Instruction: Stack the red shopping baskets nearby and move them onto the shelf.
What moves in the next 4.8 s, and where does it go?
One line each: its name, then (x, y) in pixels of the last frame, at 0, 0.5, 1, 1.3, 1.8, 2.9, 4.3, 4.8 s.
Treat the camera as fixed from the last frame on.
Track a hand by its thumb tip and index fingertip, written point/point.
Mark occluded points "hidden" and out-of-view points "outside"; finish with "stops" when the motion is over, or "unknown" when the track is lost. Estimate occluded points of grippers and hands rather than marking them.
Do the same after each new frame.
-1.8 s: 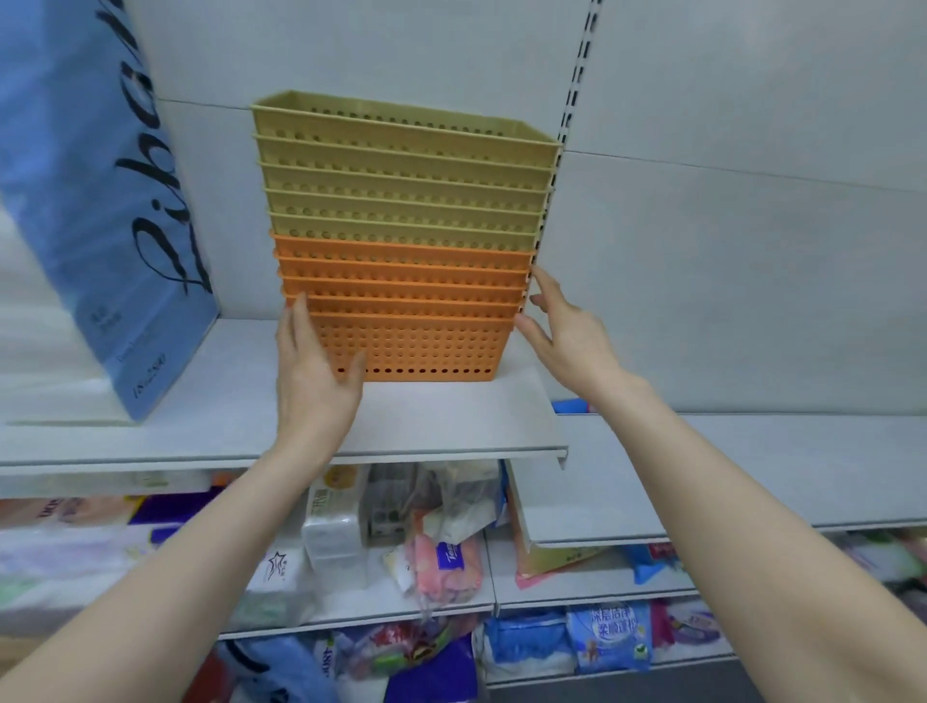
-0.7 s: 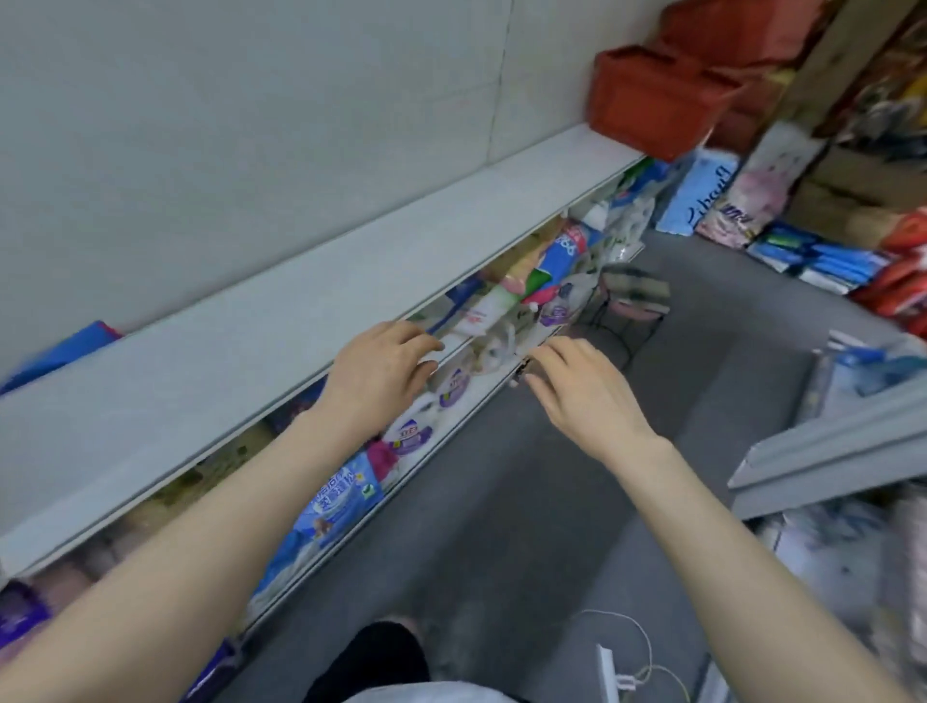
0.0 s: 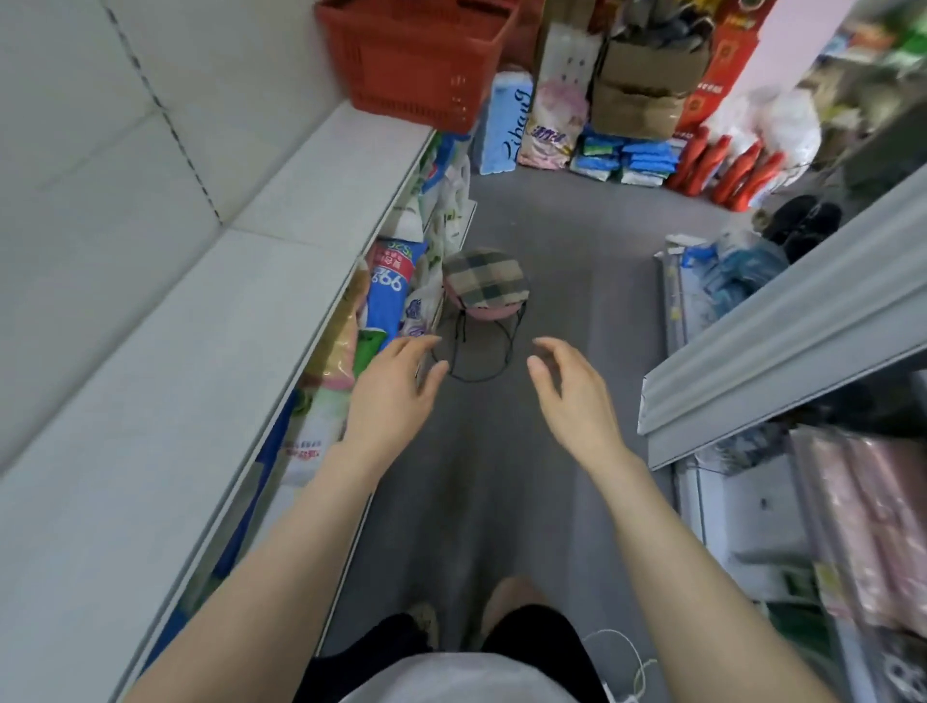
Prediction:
red shopping basket: (417, 55) (417, 55) (417, 55) (414, 55) (423, 75) (419, 86) (426, 86) (433, 73)
red shopping basket: outside outside outside outside outside outside (422, 55) (421, 65)
left hand: (442, 361)/(433, 338) (496, 140)/(478, 121) (467, 5)/outside (448, 23)/(403, 7) (421, 37)/(401, 30) (423, 63)/(396, 41) (417, 58)/(391, 62) (400, 56)/(377, 46)
right hand: (534, 361)/(533, 344) (565, 153)/(565, 147) (525, 1)/outside outside outside outside (483, 28)/(475, 41) outside

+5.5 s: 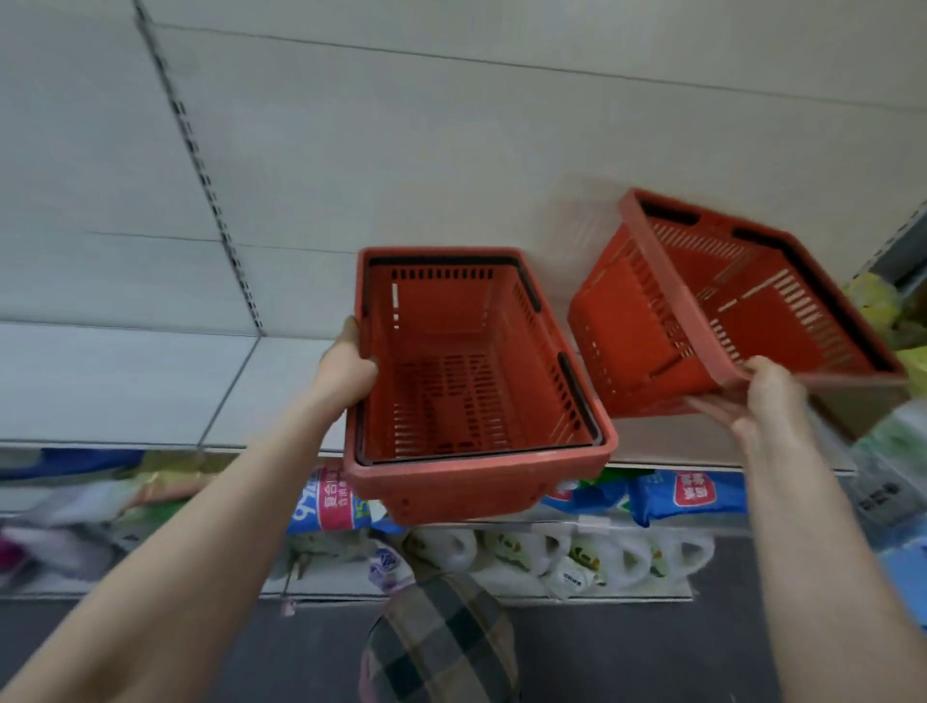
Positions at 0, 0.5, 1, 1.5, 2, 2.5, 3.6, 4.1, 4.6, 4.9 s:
red shopping basket: (471, 406) (443, 435) (465, 507) (477, 513) (458, 519) hidden hidden hidden hidden hidden
red shopping basket: (471, 380) (446, 406) (476, 473) hidden hidden hidden hidden hidden hidden hidden
red shopping basket: (717, 312) (613, 187) (449, 339) (471, 373) (458, 385) (478, 399) outside outside outside outside
left hand: (376, 360)/(373, 332) (359, 356)/(378, 356) (341, 323)/(384, 344) (392, 354)/(386, 362) (377, 367)/(371, 375) (390, 435)/(382, 389) outside outside outside outside
right hand: (733, 364)/(729, 362) (728, 302)/(714, 292) (601, 340)/(583, 331) (566, 348)/(574, 342) (521, 321)/(533, 294) (544, 334)/(559, 317) outside outside outside outside

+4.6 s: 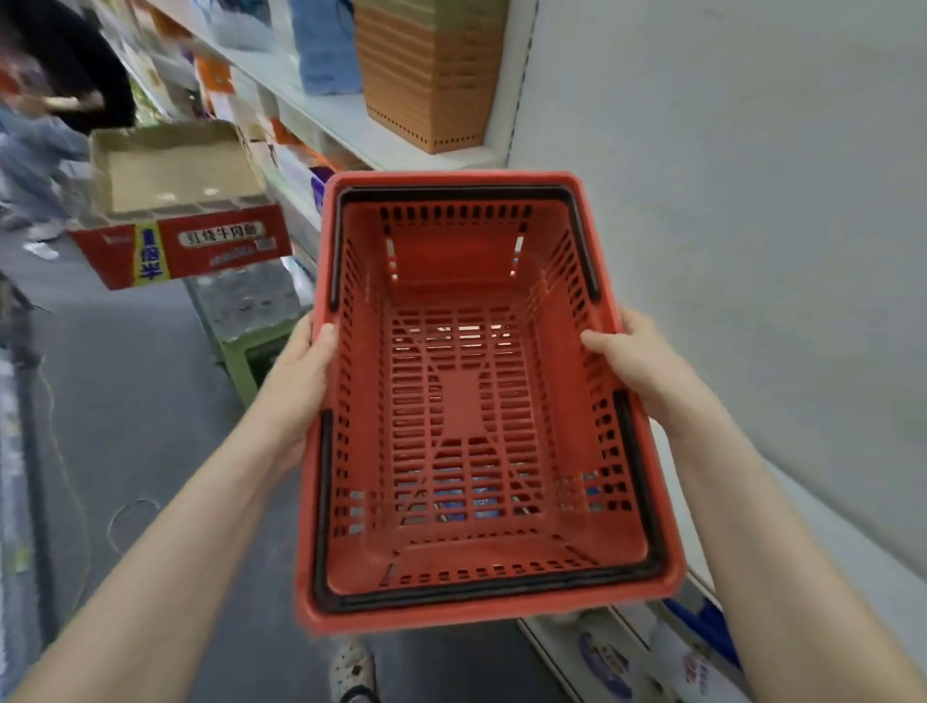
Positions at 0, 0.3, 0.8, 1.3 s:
red shopping basket: hidden hidden (473, 322) (449, 278)
red shopping basket: (471, 394) (501, 303) (529, 272) (505, 248)
left hand: (334, 325)/(349, 308) (396, 237)/(412, 220) (455, 215)/(436, 214) (436, 227)/(446, 209)
right hand: (587, 341)/(575, 326) (597, 257)/(591, 248) (595, 229)/(595, 223) (524, 236)/(558, 221)

